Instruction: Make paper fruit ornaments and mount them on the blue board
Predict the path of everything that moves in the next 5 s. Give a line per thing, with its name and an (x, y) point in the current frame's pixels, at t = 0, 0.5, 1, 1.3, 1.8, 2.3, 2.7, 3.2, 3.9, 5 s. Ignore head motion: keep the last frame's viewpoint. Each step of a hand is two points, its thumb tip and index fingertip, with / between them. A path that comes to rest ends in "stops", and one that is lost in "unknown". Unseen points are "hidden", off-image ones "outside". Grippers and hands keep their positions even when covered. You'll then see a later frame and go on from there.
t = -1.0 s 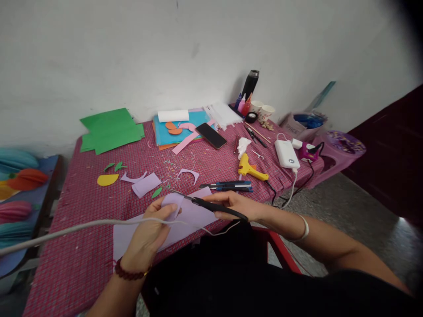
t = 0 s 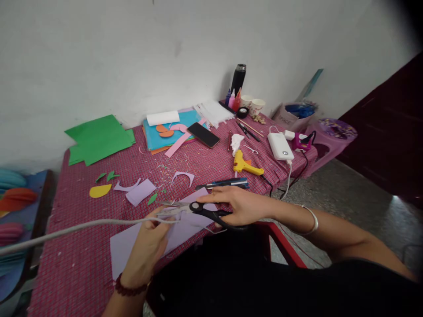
black-handled scissors: (200, 209) (186, 182) (173, 177) (173, 177) (173, 177) (172, 178) (174, 170) (192, 211) (195, 216) hidden
stack of rounded purple paper cutouts: (171, 212) (174, 212) (157, 220) (165, 220) (167, 217) (162, 222) (149, 230) (153, 229) (165, 232) hidden
left hand: (181, 218)/(174, 213) (181, 213)/(178, 210) (160, 224)/(163, 225) (171, 226)/(170, 229) (171, 216)/(166, 217) (161, 224)/(164, 223) (155, 225)/(152, 231) (160, 222)/(152, 227) (173, 224)/(163, 213) unknown
right hand: (218, 219)/(195, 202) (197, 193)/(188, 179) (168, 199)/(171, 208) (170, 223)/(171, 219) (173, 215)/(173, 215) (183, 184)/(177, 175) (181, 178)/(175, 169) (205, 228)/(183, 211) (205, 232)/(189, 217) unknown

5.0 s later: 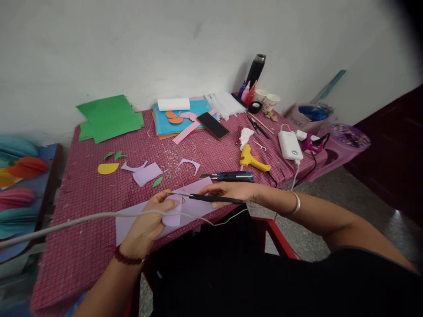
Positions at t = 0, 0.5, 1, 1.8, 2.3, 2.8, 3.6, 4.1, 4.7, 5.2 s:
stack of rounded purple paper cutouts: hidden (174, 209) (174, 209) (175, 203) (174, 204) (173, 203) (173, 202) (158, 198) (156, 191) (157, 193)

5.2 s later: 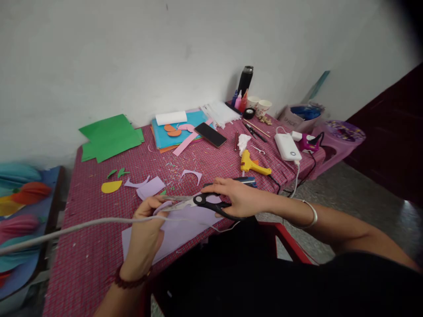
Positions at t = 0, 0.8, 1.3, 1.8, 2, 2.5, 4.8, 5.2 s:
black-handled scissors: (202, 201) (200, 202) (203, 204) (204, 204) (204, 203) (195, 158) stops
stack of rounded purple paper cutouts: (163, 208) (170, 210) (173, 213) (175, 214) (176, 215) (161, 187) (162, 199) (166, 199)
left hand: (172, 207)/(162, 212) (182, 210)/(175, 206) (182, 214)/(178, 206) (185, 216)/(177, 208) (185, 214)/(176, 209) (163, 183)/(158, 179) unknown
right hand: (218, 211)/(200, 193) (218, 208)/(198, 196) (220, 210)/(200, 200) (220, 210)/(202, 202) (220, 209)/(203, 201) (207, 160)/(198, 155) (168, 194)/(167, 193) (171, 182)/(173, 185)

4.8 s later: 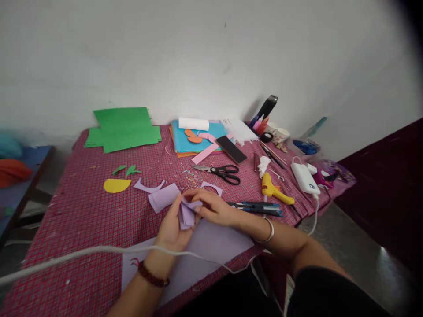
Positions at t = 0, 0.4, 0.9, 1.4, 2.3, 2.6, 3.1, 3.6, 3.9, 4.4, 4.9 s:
stack of rounded purple paper cutouts: (188, 214) (191, 214) (186, 208) (195, 190) (198, 201) (195, 207) (198, 201) (162, 176) (151, 149) (192, 180) (192, 193)
rounded purple paper cutout: hidden hidden hidden hidden hidden hidden (205, 202) (199, 192) (200, 193) (205, 177) (212, 185)
right hand: (197, 209)/(193, 207) (201, 195)/(200, 198) (203, 184)/(202, 189) (202, 199)/(196, 187) (205, 192)/(203, 193) (204, 191)/(202, 195) (209, 187)/(205, 187) (201, 183)/(206, 186) (201, 185)/(206, 187) (209, 173)/(214, 175) (211, 181)/(214, 177)

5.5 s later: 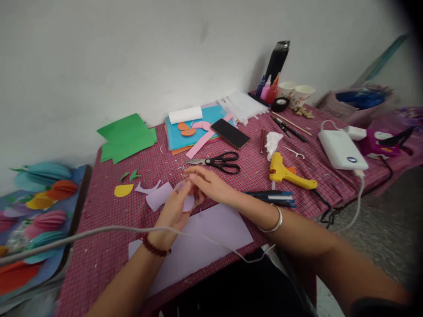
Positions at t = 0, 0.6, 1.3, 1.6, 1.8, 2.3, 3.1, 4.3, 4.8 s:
stack of rounded purple paper cutouts: (186, 195) (120, 186) (119, 189) (125, 191) (129, 193) (141, 198) (176, 206) (173, 212) (144, 190)
yellow paper template: (123, 190) (123, 190) (130, 194) (129, 191) (129, 191) (156, 191) (186, 210) (180, 212) (188, 185)
left hand: (193, 181)/(193, 185) (128, 190)/(130, 187) (135, 191)/(126, 191) (128, 194)/(124, 199) (130, 195)/(123, 200) (157, 200)/(149, 201) (186, 208)/(186, 200) (190, 222)/(189, 208) (158, 188)/(159, 176)
right hand: (189, 177)/(183, 175) (188, 186)/(184, 185) (187, 191)/(183, 190) (187, 194)/(183, 194) (188, 194)/(182, 194) (180, 191)/(179, 190) (182, 201)/(182, 196) (187, 208)/(182, 203) (196, 179)/(189, 178)

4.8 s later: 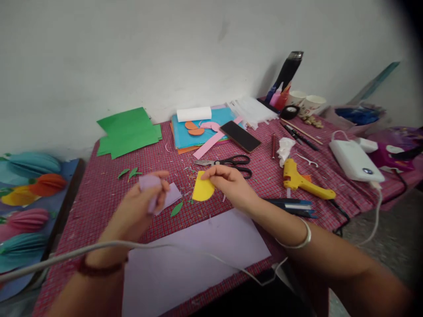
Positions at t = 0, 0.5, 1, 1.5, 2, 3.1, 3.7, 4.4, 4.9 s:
stack of rounded purple paper cutouts: (150, 189) (157, 163) stops
yellow paper template: (203, 187) (195, 182) (196, 187) (196, 188) (198, 200) (200, 208) (201, 209) (201, 213) (197, 189)
folded purple paper rectangle: (170, 195) (170, 195) (170, 195) (170, 194) (196, 200) (203, 208) (202, 210) (204, 217) (199, 187)
left hand: (167, 187)/(168, 174) (168, 169)/(162, 160) (167, 196)/(167, 182) (169, 195)/(167, 189) (194, 201)/(184, 196) (198, 210)/(195, 212) (196, 207)/(196, 218) (195, 204)/(193, 209) (152, 192)/(151, 187)
right hand: (210, 180)/(203, 179) (203, 179)/(196, 179) (201, 180)/(199, 184) (200, 183)/(198, 187) (195, 194)/(201, 195) (194, 198)/(199, 198) (196, 200)/(202, 200) (196, 203)/(200, 203) (193, 196)/(196, 192)

